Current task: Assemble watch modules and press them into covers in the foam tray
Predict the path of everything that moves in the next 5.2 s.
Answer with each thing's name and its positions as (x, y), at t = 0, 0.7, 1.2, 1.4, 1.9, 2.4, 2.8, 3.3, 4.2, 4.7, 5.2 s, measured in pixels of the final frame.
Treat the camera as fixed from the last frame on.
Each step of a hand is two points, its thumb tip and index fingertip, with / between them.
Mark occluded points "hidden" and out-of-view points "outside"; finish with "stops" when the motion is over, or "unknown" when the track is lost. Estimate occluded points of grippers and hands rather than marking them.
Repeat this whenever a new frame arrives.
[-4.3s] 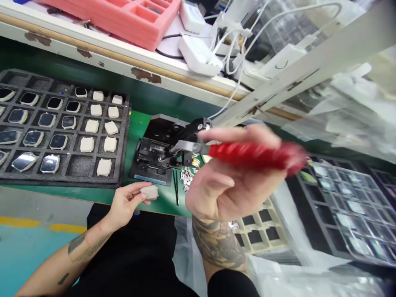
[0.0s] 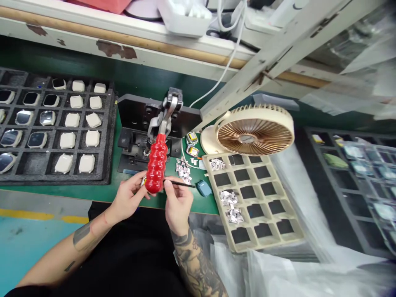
black tweezers: (181, 183) (197, 191) (202, 163) (169, 171) stops
watch module with yellow battery: (144, 181) (140, 171) (145, 181) (145, 180) (147, 183) (149, 186) (154, 191) (154, 190) (139, 183) hidden hidden
left hand: (150, 185)/(153, 171) (142, 175)/(144, 167) (146, 181)/(144, 168) (148, 184)/(147, 176) (150, 186)/(150, 178) (152, 189)/(153, 185) (156, 194)/(156, 193) (155, 192)/(153, 195) (148, 188)/(142, 181) unknown
right hand: (167, 180)/(164, 179) (195, 191)/(191, 193) (196, 156)/(194, 148) (173, 181)/(166, 173) (237, 199)/(231, 197) (214, 190)/(208, 182) (165, 187)/(161, 183) (153, 197)/(153, 183) (166, 216)/(183, 197) outside outside

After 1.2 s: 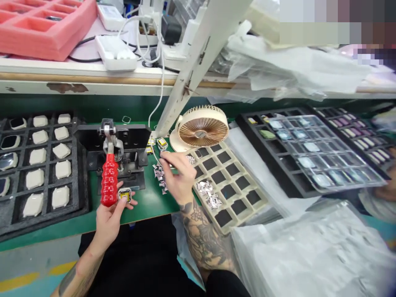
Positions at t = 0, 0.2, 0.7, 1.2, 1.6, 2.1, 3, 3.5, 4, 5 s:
black tweezers: (168, 163) (147, 179) stops
watch module with yellow battery: (125, 196) (127, 194) (131, 197) (131, 199) (132, 203) (130, 202) (124, 202) hidden hidden (112, 202)
left hand: (124, 195)/(122, 182) (127, 197)/(126, 190) (130, 199)/(129, 191) (132, 201)/(134, 196) (138, 204)/(139, 204) (136, 203)/(135, 207) (128, 201)/(122, 196) unknown
right hand: (160, 159)/(156, 153) (151, 187)/(143, 181) (209, 186)/(205, 186) (185, 184)/(178, 179) (143, 195)/(138, 192) (134, 208)/(130, 195) (148, 222)/(156, 199) outside outside (124, 204)/(122, 191)

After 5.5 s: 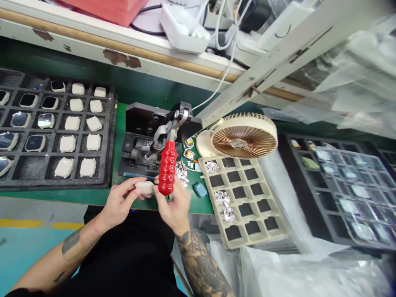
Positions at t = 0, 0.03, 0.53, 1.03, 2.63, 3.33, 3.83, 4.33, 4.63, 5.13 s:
red toggle press handle: (167, 168) (167, 168) (259, 28) (199, 60) (199, 60) (171, 165) (165, 172) stops
black tweezers: (169, 175) (169, 175) (169, 175) (169, 175) (169, 175) (169, 175) (169, 175) (181, 193) (192, 209) (163, 204)
watch with beige cover: hidden hidden (121, 168) hidden (2, 169) (33, 167) stops
watch module with yellow battery: (144, 189) (142, 188) (135, 198) (131, 190) (122, 167) hidden hidden hidden hidden hidden
beige watch cover: (144, 186) (142, 187) (135, 196) (131, 188) (122, 166) hidden hidden hidden hidden hidden
watch module with yellow battery: (35, 142) (35, 142) (35, 142) (35, 142) (35, 142) (39, 141) (71, 159) (114, 181) (157, 188) (153, 184)
left hand: (141, 189)/(147, 180) (140, 188)/(146, 178) (141, 202)/(139, 191) (135, 192)/(135, 181) (16, 168)/(13, 158) (48, 144)/(29, 147) unknown
right hand: (158, 187)/(157, 181) (161, 187)/(162, 176) (210, 194)/(251, 145) (146, 170)/(139, 158) (249, 70)/(254, 42) (172, 185)/(184, 174) (175, 189)/(169, 183) (183, 201)/(182, 197) (185, 204)/(183, 198) (159, 192)/(156, 185)

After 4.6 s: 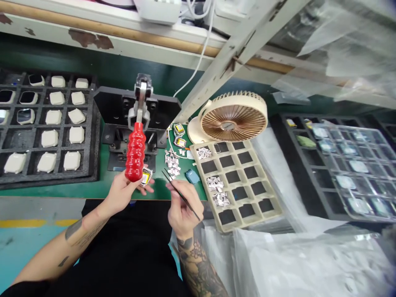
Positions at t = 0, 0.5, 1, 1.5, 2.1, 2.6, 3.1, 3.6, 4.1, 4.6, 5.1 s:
black tweezers: (181, 195) (154, 193) (153, 193) (159, 182) (176, 184) (169, 188) (170, 187) (177, 182) (177, 178) (177, 172) (176, 166)
watch module with yellow battery: (145, 177) (142, 173) (139, 169) hidden hidden hidden (137, 174) (137, 170) (138, 172) (139, 174) (142, 176)
right hand: (173, 190)/(169, 183) (148, 181)/(143, 173) (150, 178)/(145, 172) (148, 178)/(148, 172) (172, 185)/(168, 176) (162, 184)/(158, 180) (155, 179)/(151, 175) (164, 180)/(162, 174) (168, 176)/(166, 172) (279, 199)/(259, 203) (178, 180)/(172, 172)

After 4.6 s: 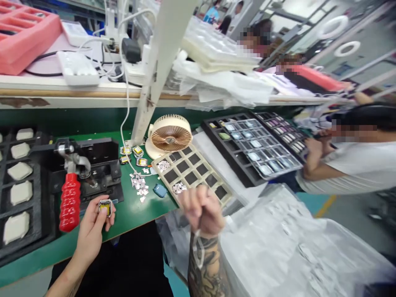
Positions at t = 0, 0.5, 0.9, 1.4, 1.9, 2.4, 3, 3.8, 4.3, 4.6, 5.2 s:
black tweezers: (139, 192) (138, 187) (124, 192) stops
watch module with yellow battery: (105, 207) (109, 209) (108, 208) (109, 208) (110, 213) (98, 214) (111, 218) (103, 213) (112, 213) (115, 213) (120, 211)
beige watch cover: hidden hidden hidden hidden hidden hidden hidden hidden hidden (320, 284) (246, 250)
left hand: (107, 205)/(107, 196) (112, 209)/(111, 204) (110, 210)/(109, 203) (112, 210)/(109, 204) (113, 213)/(115, 212) (100, 216)/(106, 213) (111, 220)/(117, 213) (109, 211)/(111, 210) (121, 218)/(115, 203) unknown
right hand: (203, 189)/(197, 197) (142, 199)/(135, 194) (169, 191)/(161, 185) (181, 185)/(177, 185) (135, 196)/(134, 194) (115, 202)/(112, 202) (115, 204)/(113, 201) (107, 220)/(102, 207) (237, 249)/(240, 232) outside/(314, 279) (243, 252)/(243, 242)

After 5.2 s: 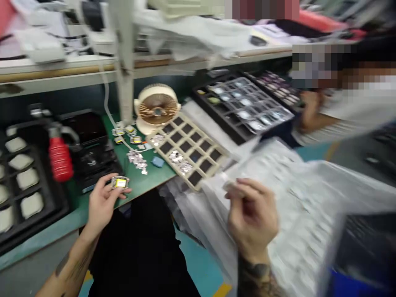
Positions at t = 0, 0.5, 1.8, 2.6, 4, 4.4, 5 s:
red toggle press handle: (61, 158) (61, 158) hidden (90, 77) (105, 134) (105, 134) hidden
black foam tray: (25, 186) (25, 186) (25, 186) (25, 186) (25, 186) outside outside
watch module with yellow battery: hidden hidden hidden (109, 170) outside stops
beige watch cover: hidden hidden hidden (108, 168) outside stops
watch module with yellow battery: (120, 182) (86, 192) (91, 196) (92, 176) hidden hidden hidden
beige watch cover: (233, 189) (84, 190) (90, 195) (91, 175) hidden hidden hidden
left hand: (120, 185)/(115, 176) (81, 195)/(85, 181) (94, 198)/(96, 186) (90, 184)/(91, 171) outside outside outside
right hand: (230, 192)/(230, 184) (92, 194)/(84, 189) unknown

